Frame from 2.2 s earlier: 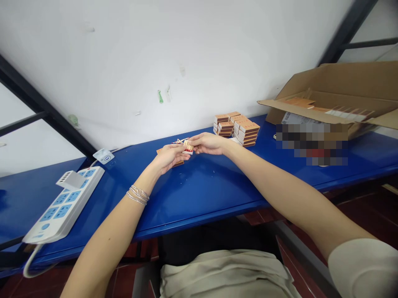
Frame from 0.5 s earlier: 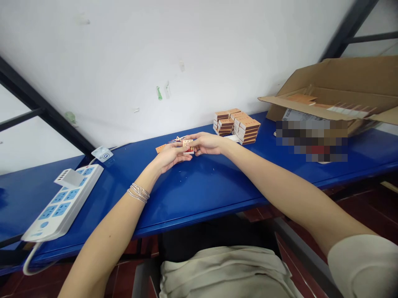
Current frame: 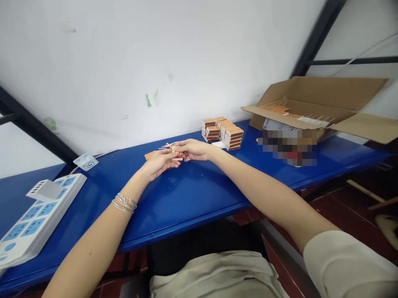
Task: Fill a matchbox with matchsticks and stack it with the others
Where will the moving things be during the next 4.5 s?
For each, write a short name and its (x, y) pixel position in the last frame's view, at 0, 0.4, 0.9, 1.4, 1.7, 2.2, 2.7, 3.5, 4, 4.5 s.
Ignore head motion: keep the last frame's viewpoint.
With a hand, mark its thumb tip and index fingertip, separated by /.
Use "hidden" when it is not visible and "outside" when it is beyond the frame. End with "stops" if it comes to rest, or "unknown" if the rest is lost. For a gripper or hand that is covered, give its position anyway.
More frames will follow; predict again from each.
left hand: (179, 154)/(181, 153) (180, 155)/(180, 155) (180, 157)/(176, 153) (174, 150)/(173, 149) (175, 150)/(174, 149) (176, 152)/(175, 149) (174, 149)/(174, 149) (172, 149)/(172, 146) (173, 150)/(173, 147) (170, 147)/(168, 148)
right hand: (172, 150)/(169, 150) (171, 150)/(169, 151) (172, 150)/(173, 152) (172, 148)/(176, 152) (171, 146)/(174, 153) (170, 145)/(175, 154) (169, 144)/(177, 153) (171, 141)/(178, 149) stops

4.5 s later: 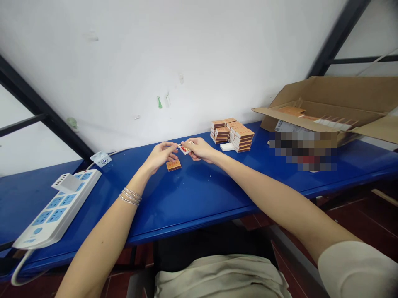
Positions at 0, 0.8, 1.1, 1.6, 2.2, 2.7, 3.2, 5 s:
orange matchbox sleeve: (173, 165) (179, 153) (178, 151) (179, 152) (179, 151) (181, 151) (182, 152) (216, 123)
left hand: (179, 147)/(177, 148) (187, 158)/(181, 152) (187, 155)/(180, 149) (187, 156)/(181, 147) (187, 156)/(181, 146) (189, 155)/(183, 145) (190, 158)/(185, 146) (204, 134)/(203, 126)
right hand: (180, 142)/(185, 149) (183, 141)/(186, 145) (182, 141)/(186, 145) (182, 143)/(187, 145) (182, 140)/(185, 146) (192, 131)/(178, 138) (188, 132)/(177, 137) unknown

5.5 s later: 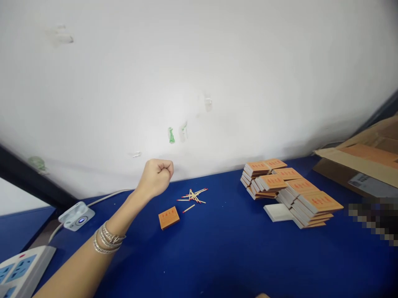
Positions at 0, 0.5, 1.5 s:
small bunch of loose matchsticks: (193, 196) (193, 196) (185, 203)
left hand: (164, 176)/(165, 180) (173, 198)/(177, 202) (170, 223)/(169, 211)

